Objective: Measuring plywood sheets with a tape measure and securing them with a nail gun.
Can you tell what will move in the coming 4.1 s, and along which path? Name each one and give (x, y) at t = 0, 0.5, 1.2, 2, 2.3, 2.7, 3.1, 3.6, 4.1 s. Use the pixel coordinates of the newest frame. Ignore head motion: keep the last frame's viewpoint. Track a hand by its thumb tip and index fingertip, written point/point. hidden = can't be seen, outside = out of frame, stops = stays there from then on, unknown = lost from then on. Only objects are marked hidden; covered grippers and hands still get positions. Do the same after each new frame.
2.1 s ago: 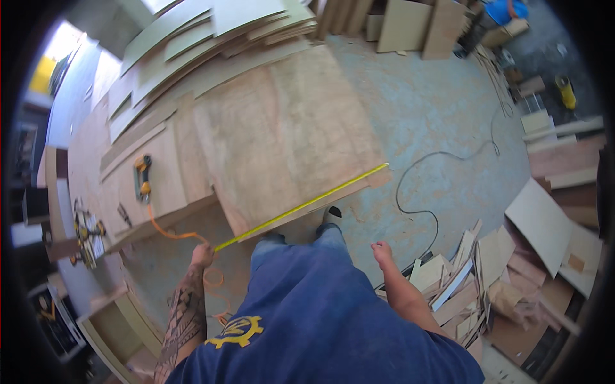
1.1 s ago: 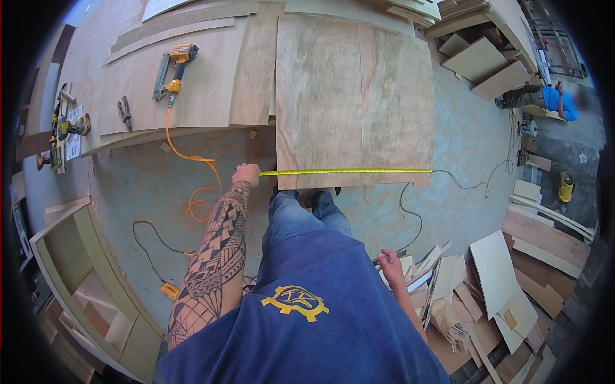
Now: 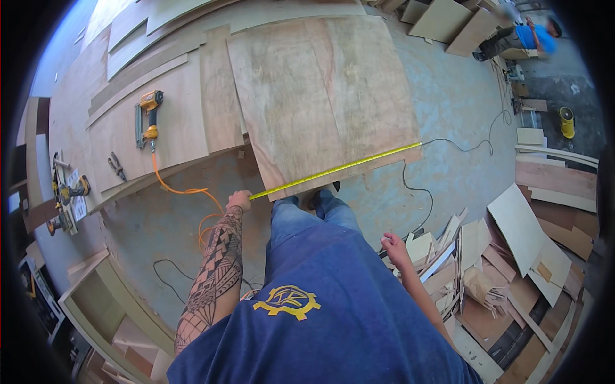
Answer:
yellow tape measure: (333, 170) (332, 170) (330, 171) (321, 119) (330, 111) (310, 96) (320, 101) (341, 181) (337, 175)
left hand: (247, 201)/(252, 195) (247, 201)/(253, 194) (239, 200)/(240, 198) (261, 193)/(261, 191) (268, 184)/(268, 182) (262, 179)/(264, 177) (265, 184)/(266, 180) (253, 218)/(253, 219) (253, 207)/(254, 208)
right hand: (382, 239)/(384, 234) (366, 224)/(369, 219) (381, 194)/(384, 192) (390, 155)/(391, 157) (394, 148)/(396, 150) (391, 142)/(395, 145) (386, 158)/(388, 158) (350, 222)/(351, 219) (371, 232)/(371, 231)

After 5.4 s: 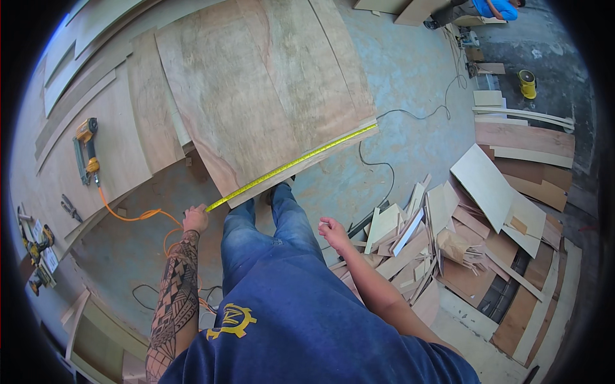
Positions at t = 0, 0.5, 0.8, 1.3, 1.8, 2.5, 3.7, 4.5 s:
yellow tape measure: (290, 164) (294, 163) (291, 164) (286, 165) (285, 166) (285, 168) (232, 74) (255, 94)
large plywood sheet: (258, 96) (258, 96) (258, 96) (258, 96) (258, 96) (258, 96) (272, 81) (266, 90)
left hand: (206, 212)/(206, 209) (205, 211)/(206, 206) (204, 212)/(206, 207) (207, 211)/(208, 204) (207, 211)/(209, 205) (208, 214)/(210, 208) (215, 181)/(217, 181) (216, 195)/(217, 193)
right hand: (320, 223)/(321, 219) (322, 221)/(323, 217) (325, 217)/(326, 212) (331, 211)/(332, 207) (330, 212)/(331, 209) (329, 208)/(331, 203) (361, 110)/(371, 99) (360, 128)/(368, 115)

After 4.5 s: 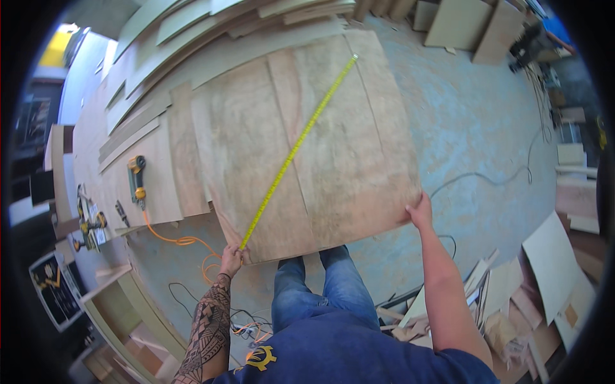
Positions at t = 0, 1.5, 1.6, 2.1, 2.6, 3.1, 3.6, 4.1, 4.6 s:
yellow tape measure: (292, 154) (269, 142) (272, 142) (273, 141) (247, 136) (252, 135) (226, 150) (221, 140) (225, 138)
second large plywood sheet: (392, 110) (385, 107) (389, 107) (394, 116) (391, 115) (402, 123) (401, 124) (399, 126) (393, 111)
left hand: (236, 251)/(239, 248) (237, 247)/(240, 244) (238, 246)/(242, 244) (238, 247)/(241, 244) (230, 246)/(233, 244) (226, 244)/(231, 242) (223, 242)/(227, 238) stops
right hand: (406, 206)/(419, 189) (403, 208)/(420, 193) (403, 208)/(422, 193) (402, 219)/(425, 199) (399, 219)/(422, 200) (398, 222)/(422, 199) stops

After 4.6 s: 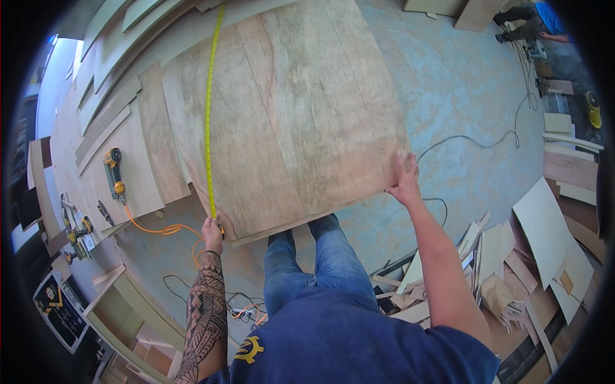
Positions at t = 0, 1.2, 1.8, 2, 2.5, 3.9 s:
yellow tape measure: (208, 113) (223, 147) (214, 238) (202, 257) (193, 296) (103, 266)
large plywood sheet: (283, 120) (252, 114) stops
second large plywood sheet: (380, 72) (346, 64) hidden hidden hidden hidden
orange nail gun: (114, 174) (114, 174) (114, 174) (114, 174) (114, 174) (88, 248)
left hand: (217, 217)/(221, 213) (229, 244)/(236, 242) (220, 290)/(222, 283) (211, 288)/(212, 280) (190, 289)/(195, 291) (108, 262)/(107, 259)
right hand: (391, 190)/(408, 156) (296, 165)/(312, 141) (213, 208)/(215, 209) (192, 249)/(198, 251) (167, 192)/(176, 192) (110, 256)/(115, 252)

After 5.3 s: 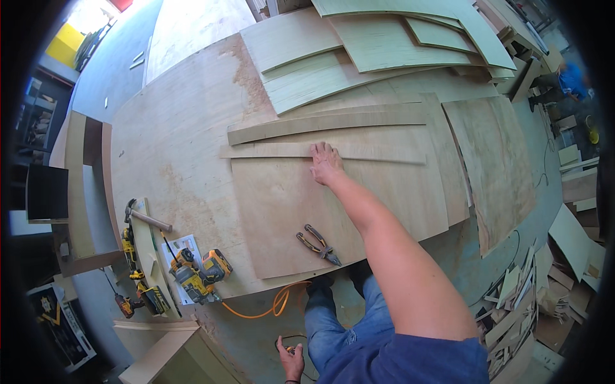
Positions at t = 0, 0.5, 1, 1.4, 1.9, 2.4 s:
yellow tape measure: (290, 352) (307, 305) (384, 289) (362, 253) (388, 270) (389, 293)
long plywood strip: (325, 152) (346, 233) (405, 246) (466, 236) (456, 281) (453, 280)
left hand: (301, 347)/(282, 338) (317, 306)/(298, 288) (401, 289)/(389, 259) (337, 280)/(334, 276) (353, 288)/(346, 284) (346, 310)/(341, 300)
right hand: (314, 168)/(317, 147) (359, 260)/(359, 248) (403, 273)/(399, 265) (486, 227)/(449, 237) (480, 278)/(439, 285) (479, 296)/(433, 307)

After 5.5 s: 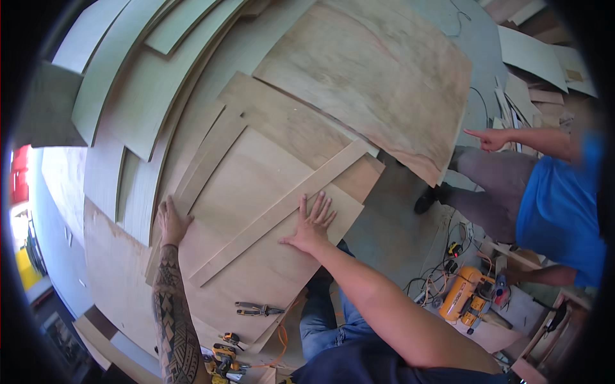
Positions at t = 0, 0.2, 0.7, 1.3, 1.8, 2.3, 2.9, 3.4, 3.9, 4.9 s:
long plywood strip: (279, 212) (279, 212) (279, 212) (279, 212) (279, 212) (279, 212) (279, 212) (279, 212) (318, 193) (219, 337)
bunch of plywood strips: (197, 180) (200, 171) (209, 186) (226, 200) (225, 205) (231, 195) (233, 159) (292, 190) (303, 202) (367, 302)
left hand: (190, 218)/(166, 193) (191, 214)/(165, 186) (191, 219)/(180, 202) (204, 229)/(193, 212) (195, 234)/(187, 214) (183, 238)/(172, 218) (189, 231)/(171, 206) (270, 244)/(249, 219) (273, 257)/(258, 239) (245, 345)/(238, 329)
right hand: (286, 238)/(314, 192) (288, 239)/(312, 193) (284, 241)/(309, 194) (286, 239)/(311, 192) (285, 241)/(310, 194) (279, 244)/(299, 195) unknown

